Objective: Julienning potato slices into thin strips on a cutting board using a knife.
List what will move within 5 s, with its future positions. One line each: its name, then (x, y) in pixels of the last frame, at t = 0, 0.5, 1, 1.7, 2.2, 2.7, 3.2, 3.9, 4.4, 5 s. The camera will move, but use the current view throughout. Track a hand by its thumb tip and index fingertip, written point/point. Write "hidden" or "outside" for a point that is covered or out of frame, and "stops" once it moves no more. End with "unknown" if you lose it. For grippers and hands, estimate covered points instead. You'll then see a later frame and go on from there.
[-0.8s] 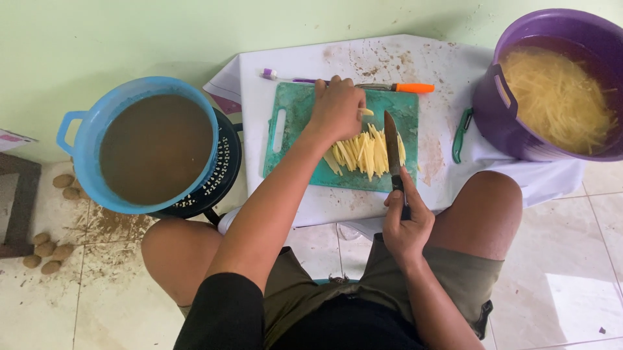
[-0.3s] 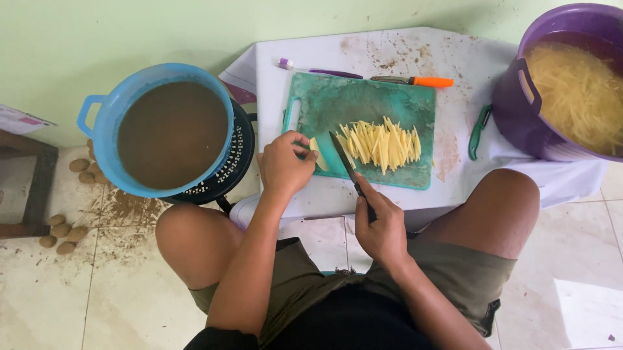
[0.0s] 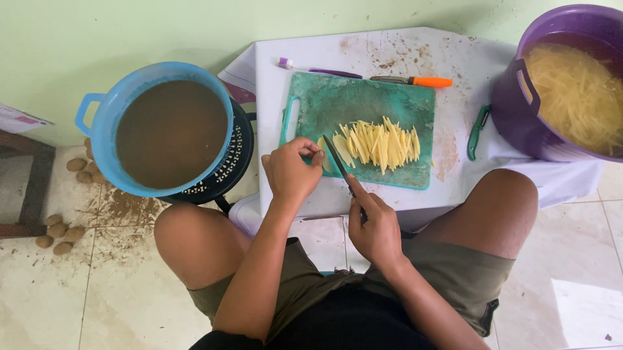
right hand: (358, 200)/(349, 174) (352, 203)/(342, 174) (351, 204)/(340, 174) (358, 220)/(348, 189) (356, 197)/(349, 167) (349, 200)/(339, 171) (352, 215)/(342, 184) (359, 204)/(349, 174) (351, 205)/(340, 175) (351, 196)/(337, 169)

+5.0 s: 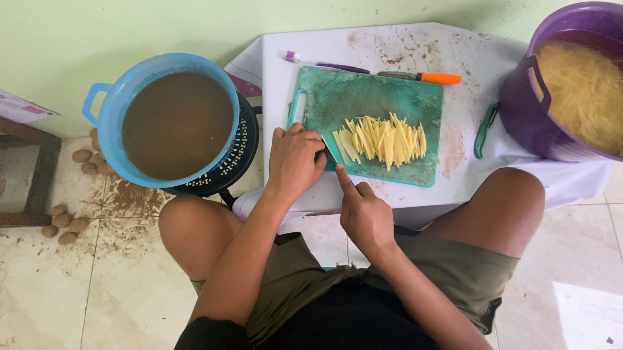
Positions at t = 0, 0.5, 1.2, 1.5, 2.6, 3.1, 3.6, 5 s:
black-handled kitchen knife: (337, 165) (350, 171) (346, 163) (342, 166) (353, 189) (367, 188) (353, 181) (356, 174)
left hand: (322, 154)/(322, 152) (321, 149)/(322, 152) (321, 151)/(324, 154) (319, 150)/(320, 153) (316, 150)/(319, 150) (318, 153)/(325, 147) (306, 143)/(312, 135) (308, 139)/(314, 120)
right hand: (352, 193)/(338, 165) (368, 201)/(354, 172) (362, 191)/(348, 163) (360, 192)/(345, 167) (376, 226)/(361, 195) (387, 219)/(376, 191) (375, 208)/(359, 182) (376, 203)/(363, 177)

